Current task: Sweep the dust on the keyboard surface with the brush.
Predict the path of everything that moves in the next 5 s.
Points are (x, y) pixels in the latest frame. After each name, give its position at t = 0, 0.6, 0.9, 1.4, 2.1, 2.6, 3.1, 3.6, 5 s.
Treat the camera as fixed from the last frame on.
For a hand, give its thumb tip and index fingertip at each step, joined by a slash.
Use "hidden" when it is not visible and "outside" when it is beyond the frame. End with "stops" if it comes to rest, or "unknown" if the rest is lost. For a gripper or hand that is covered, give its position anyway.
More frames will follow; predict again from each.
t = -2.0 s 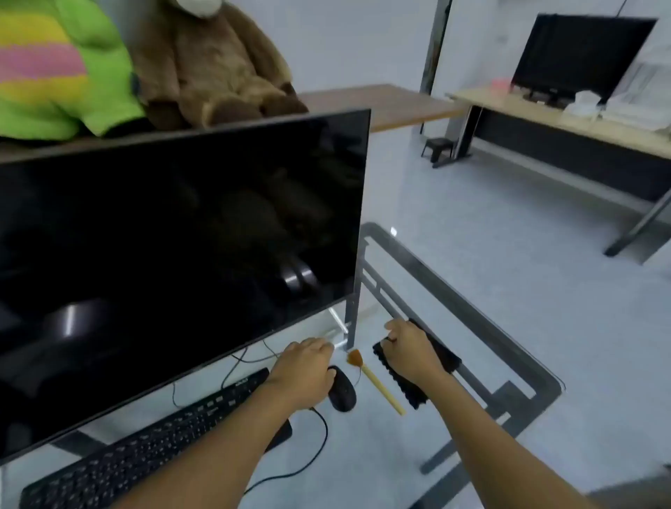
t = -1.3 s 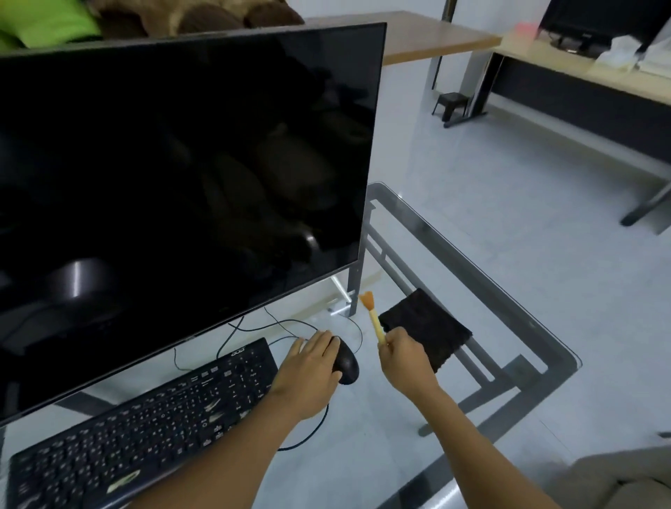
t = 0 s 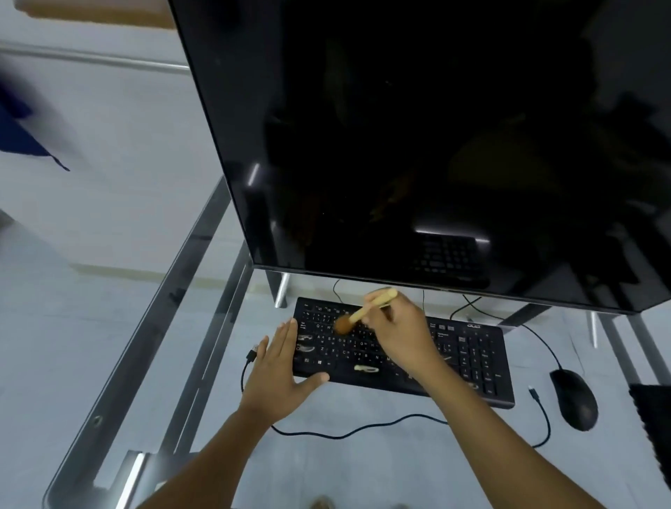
small brush with yellow handle and brown bristles: (365, 311) (343, 306) (322, 303) (322, 311) (346, 320) (360, 325) (337, 294) (349, 304) (406, 307)
left hand: (328, 371)/(293, 316) (325, 373)/(293, 324) (324, 373)/(293, 324) (323, 374)/(289, 324) (324, 375)/(290, 325) (327, 377)/(291, 326) (326, 375)/(291, 326) (325, 376)/(291, 328) (350, 363)/(333, 324)
right hand: (371, 306)/(364, 306) (351, 300)/(346, 298) (330, 293)/(326, 291) (332, 306)/(327, 303) (351, 311)/(351, 311) (365, 311)/(363, 314) (341, 288)/(337, 287) (355, 293)/(353, 296) (406, 303)/(402, 302)

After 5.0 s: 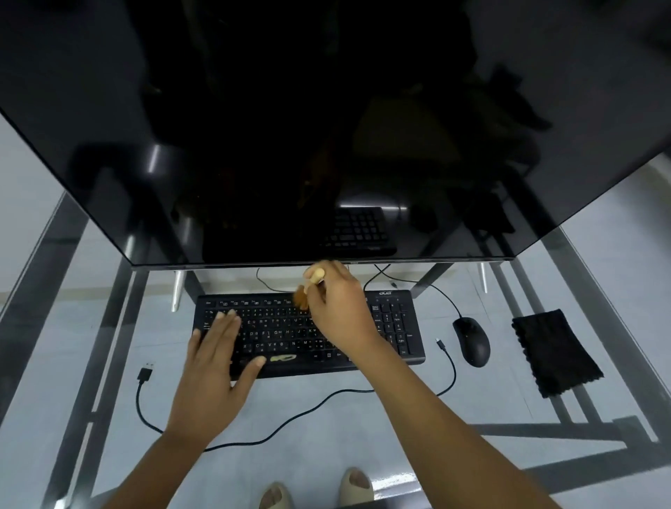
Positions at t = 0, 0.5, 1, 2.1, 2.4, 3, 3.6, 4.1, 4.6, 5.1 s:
small brush with yellow handle and brown bristles: (310, 287) (340, 286) (349, 326) (418, 288) (437, 291) (436, 316) (409, 309) (377, 299) (346, 326) (317, 311)
left hand: (261, 356)/(240, 317) (308, 362)/(282, 314) (316, 367)/(288, 320) (366, 347)/(340, 300) (366, 348)/(340, 303) (370, 364)/(341, 306) (365, 360)/(334, 307) (339, 361)/(311, 318) (269, 370)/(228, 327) (249, 372)/(192, 333)
right hand: (313, 282)/(308, 281) (341, 283)/(335, 285) (351, 310)/(348, 312) (426, 282)/(421, 281) (441, 281)/(439, 285) (442, 293)/(443, 302) (417, 289)/(416, 295) (387, 286)/(385, 288) (348, 307)/(346, 312) (320, 293)/(320, 297)

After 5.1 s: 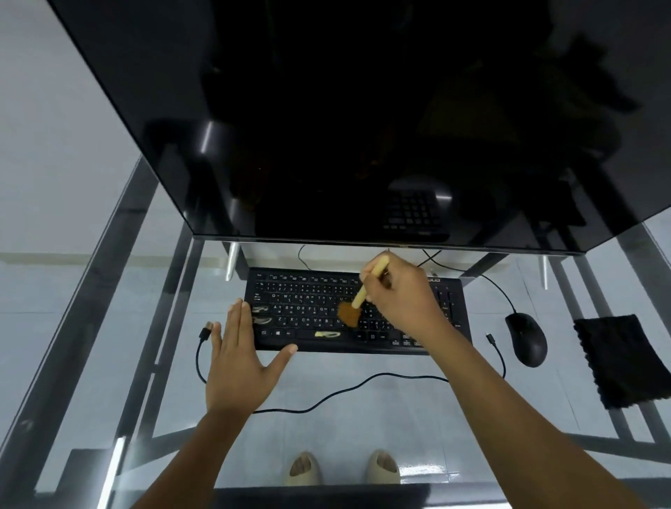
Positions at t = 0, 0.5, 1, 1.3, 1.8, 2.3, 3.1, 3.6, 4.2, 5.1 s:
small brush with yellow handle and brown bristles: (364, 291) (321, 288) (290, 280) (274, 277) (267, 274) (273, 321) (265, 276) (310, 270) (343, 280) (388, 299)
left hand: (294, 345)/(243, 303) (291, 344)/(241, 302) (290, 345)/(241, 305) (289, 345)/(239, 304) (289, 344)/(238, 303) (293, 347)/(240, 302) (290, 344)/(236, 303) (288, 346)/(238, 303) (294, 321)/(264, 287) (373, 351)/(341, 288)
right hand: (369, 274)/(368, 277) (323, 271)/(325, 275) (290, 265)/(292, 269) (274, 262)/(276, 265) (271, 260)/(270, 264) (276, 305)/(276, 308) (268, 261)/(267, 263) (315, 259)/(311, 263) (349, 264)/(348, 269) (391, 282)/(388, 284)

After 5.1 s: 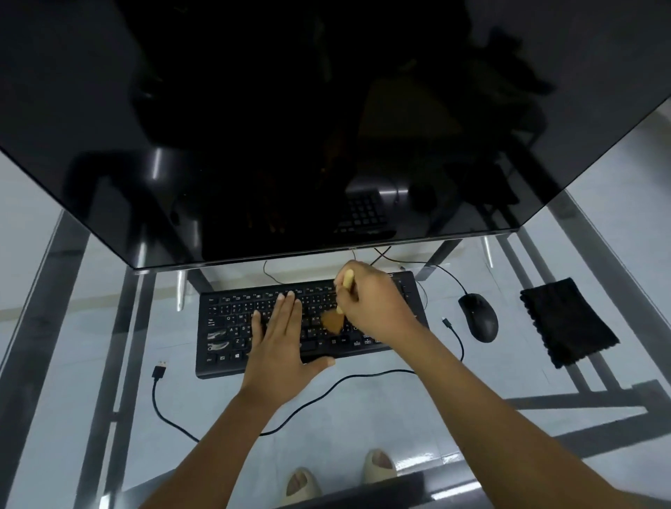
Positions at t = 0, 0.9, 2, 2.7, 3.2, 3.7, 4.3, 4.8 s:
small brush with yellow handle and brown bristles: (341, 302) (407, 259) (438, 288) (426, 277) (407, 273) (355, 300) (324, 286) (281, 306)
left hand: (335, 355)/(297, 298) (352, 341)/(330, 288) (367, 343)/(340, 288) (363, 344)/(336, 293) (350, 342)/(323, 294) (313, 352)/(283, 311) (255, 366)/(189, 333) (242, 370)/(191, 342)
right hand: (342, 285)/(339, 288) (413, 255)/(412, 255) (447, 276)/(444, 282) (431, 271)/(426, 272) (412, 270)/(402, 269) (359, 279)/(358, 284) (322, 278)/(322, 282) (280, 290)/(282, 293)

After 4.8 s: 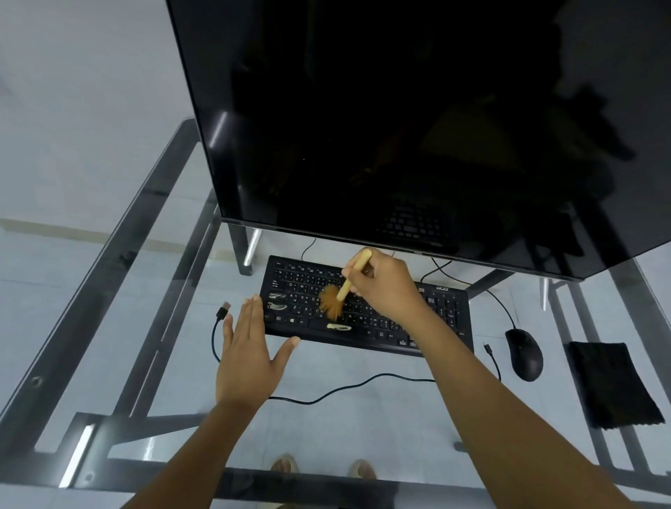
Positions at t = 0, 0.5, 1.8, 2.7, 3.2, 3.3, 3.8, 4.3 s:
small brush with yellow handle and brown bristles: (347, 284) (314, 289) (280, 260) (319, 296) (323, 277) (341, 258) (376, 262) (396, 277)
left hand: (295, 334)/(255, 295) (301, 338)/(251, 294) (296, 333)/(256, 295) (298, 332)/(257, 296) (297, 334)/(255, 295) (299, 334)/(256, 295) (298, 332)/(265, 293) (354, 334)/(333, 292)
right hand: (350, 270)/(350, 273) (318, 271)/(316, 273) (280, 243)/(283, 250) (320, 276)/(320, 282) (332, 263)/(328, 263) (343, 251)/(340, 251) (379, 257)/(373, 255) (400, 265)/(398, 270)

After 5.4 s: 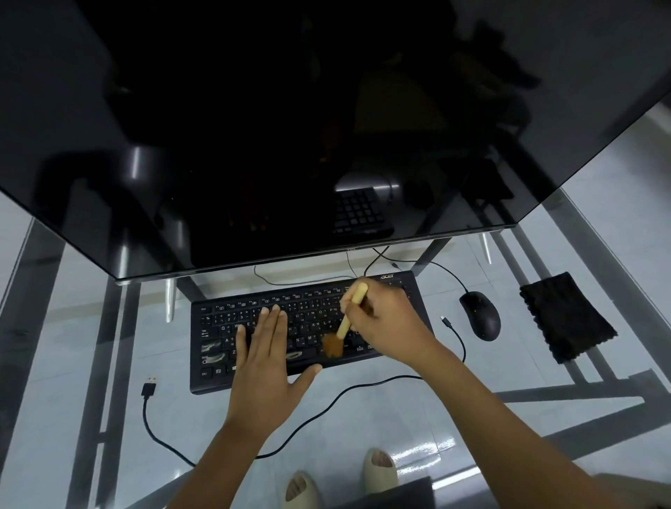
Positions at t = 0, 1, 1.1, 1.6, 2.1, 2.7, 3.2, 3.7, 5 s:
small brush with yellow handle and brown bristles: (345, 321) (417, 281) (415, 291) (432, 296) (436, 296) (429, 290) (391, 267) (331, 310) (236, 311)
left hand: (318, 360)/(282, 314) (380, 342)/(345, 288) (381, 343)/(345, 290) (379, 343)/(344, 290) (382, 344)/(344, 289) (378, 347)/(339, 294) (327, 356)/(283, 311) (268, 373)/(206, 337) (249, 376)/(178, 347)
right hand: (348, 301)/(345, 305) (425, 271)/(422, 273) (422, 277)/(420, 280) (436, 272)/(439, 280) (447, 277)/(445, 282) (438, 278)/(435, 280) (394, 263)/(388, 265) (331, 291)/(331, 295) (243, 290)/(237, 296)

